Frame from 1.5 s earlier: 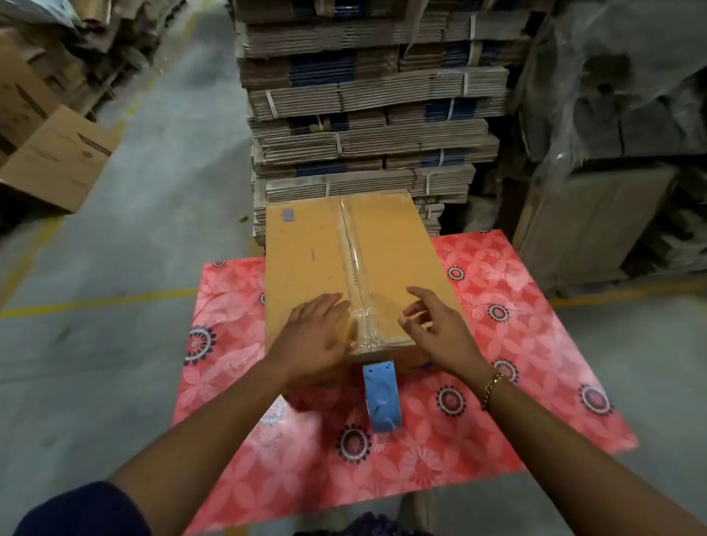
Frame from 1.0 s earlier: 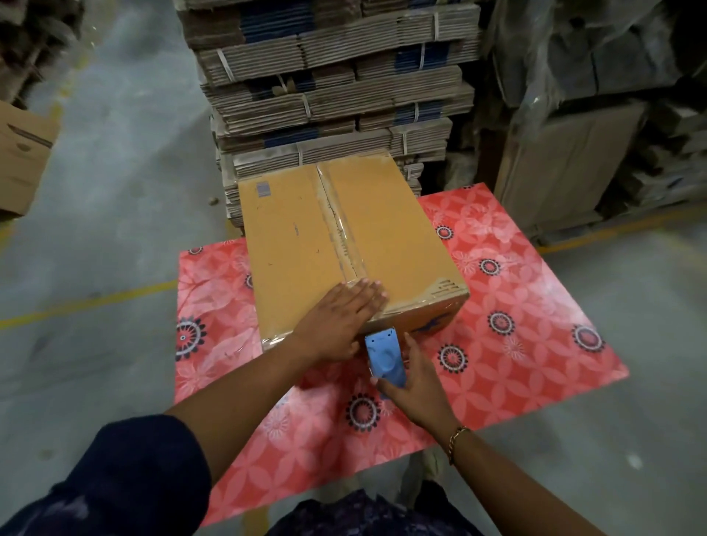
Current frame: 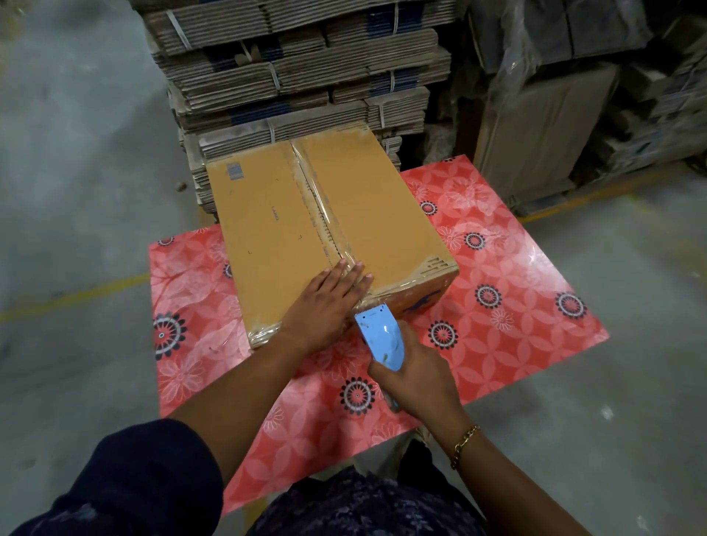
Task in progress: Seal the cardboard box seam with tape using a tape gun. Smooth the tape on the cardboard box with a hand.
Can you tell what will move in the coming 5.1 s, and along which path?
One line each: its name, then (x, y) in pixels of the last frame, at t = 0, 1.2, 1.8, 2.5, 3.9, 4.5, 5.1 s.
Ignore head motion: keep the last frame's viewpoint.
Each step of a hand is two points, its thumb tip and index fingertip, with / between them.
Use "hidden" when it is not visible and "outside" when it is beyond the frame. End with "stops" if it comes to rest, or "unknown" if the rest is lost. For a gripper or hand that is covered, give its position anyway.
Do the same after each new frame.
blue tape gun with clear tape roll: (382, 343) (392, 365) (405, 361) (388, 383) (397, 383) stops
left hand: (344, 316)/(365, 273) (367, 318)/(371, 272) (350, 319)/(374, 282) (354, 313)/(374, 281) (362, 308)/(354, 271) (368, 317)/(350, 270) (356, 317)/(347, 272)
right hand: (374, 364)/(388, 327) (380, 385)/(399, 354) (373, 348)/(391, 352) (398, 410)/(390, 382) (377, 301)/(372, 261) (369, 307)/(371, 264) (373, 312)/(371, 264)

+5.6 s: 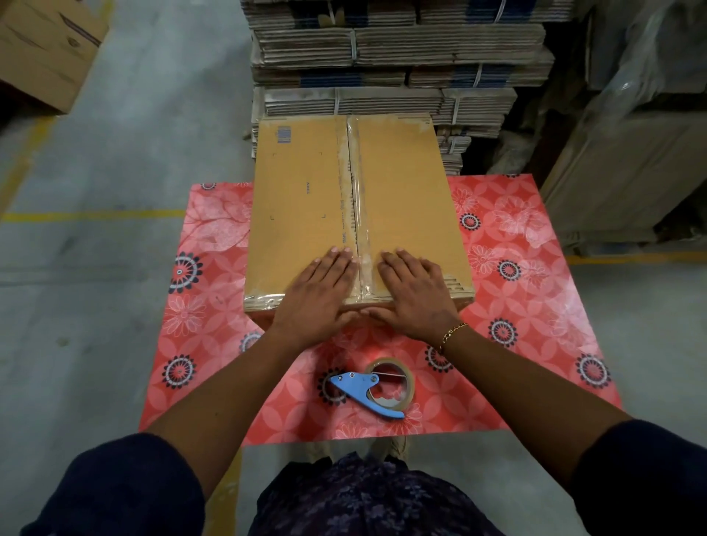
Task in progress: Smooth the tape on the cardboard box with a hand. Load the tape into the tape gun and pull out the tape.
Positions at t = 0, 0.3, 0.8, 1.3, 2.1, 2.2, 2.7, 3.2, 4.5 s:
brown cardboard box: (356, 212) (356, 212) (356, 212) (329, 212) (261, 211) stops
blue tape gun with clear tape roll: (377, 389) (377, 389) (377, 389) (377, 389) (377, 389) (377, 389) (375, 389) (386, 331) (325, 159)
left hand: (360, 311)/(351, 260) (355, 307)/(351, 256) (342, 318)/(343, 255) (235, 262)/(237, 265) (135, 266)/(158, 275) (140, 311)/(166, 321) (312, 373)/(314, 385) (321, 330)/(338, 358) (286, 160)/(344, 164)
right hand: (365, 306)/(385, 264) (376, 309)/(382, 262) (393, 289)/(400, 246) (417, 253)/(422, 242) (376, 280)/(386, 275) (385, 319)/(392, 317) (399, 389)/(409, 379) (423, 306)/(409, 284) (375, 251)/(363, 260)

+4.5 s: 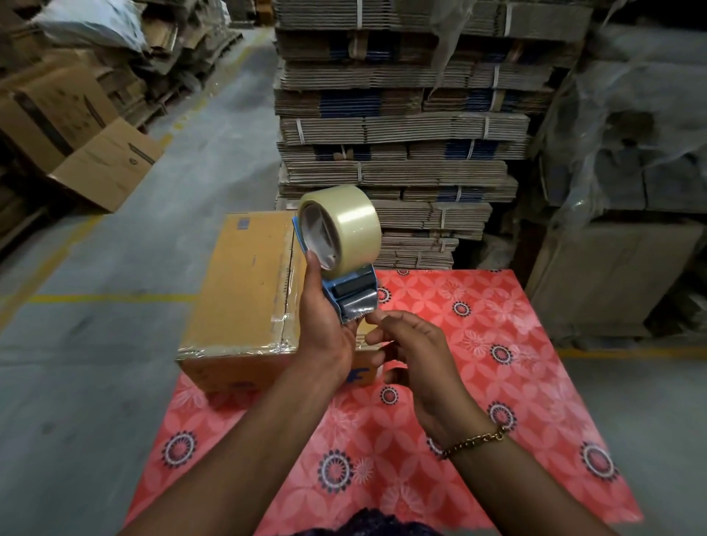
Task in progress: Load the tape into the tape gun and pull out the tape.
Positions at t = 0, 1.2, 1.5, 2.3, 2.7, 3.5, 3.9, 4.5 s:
blue tape gun with clear tape roll: (340, 252) (339, 270) (337, 271) (333, 301) (342, 306) (342, 314) stops
left hand: (313, 252)/(353, 256) (311, 266)/(356, 279) (311, 267)/(359, 277) (333, 299)/(350, 303) (332, 315)/(333, 310) (322, 379)/(327, 356) (340, 369)/(341, 365) (338, 362)/(336, 360)
right hand: (375, 318)/(366, 326) (361, 328)/(368, 339) (361, 337)/(371, 349) (362, 369)/(370, 380) (356, 362)/(359, 370) (355, 369)/(357, 377) (353, 369)/(348, 371) (366, 377)/(363, 357)

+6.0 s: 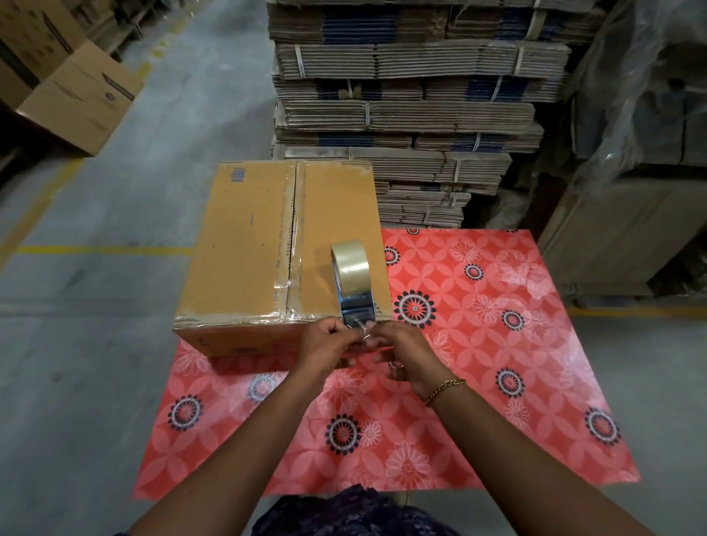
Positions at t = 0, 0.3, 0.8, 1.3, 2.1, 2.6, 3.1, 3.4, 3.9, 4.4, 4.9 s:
blue tape gun with clear tape roll: (353, 283) (353, 283) (353, 283) (353, 283) (353, 283) (353, 283) (353, 283) (352, 286) (441, 298) (517, 318) (518, 321)
left hand: (362, 335)/(348, 338) (363, 336)/(347, 336) (362, 338)/(349, 337) (359, 337)/(331, 336) (360, 335)/(359, 343) (352, 345)/(361, 343) (307, 317)/(322, 324) (334, 274)/(361, 279) (437, 292)/(453, 293) (517, 299)/(525, 310) (523, 308)/(526, 311)
right hand: (368, 327)/(368, 331) (369, 335)/(365, 338) (370, 337)/(365, 339) (367, 333)/(362, 336) (365, 338)/(362, 338) (371, 339)/(366, 339) (397, 296)/(388, 293) (361, 277)/(350, 273) (452, 301)/(440, 291) (528, 315)/(514, 316) (520, 320)/(507, 318)

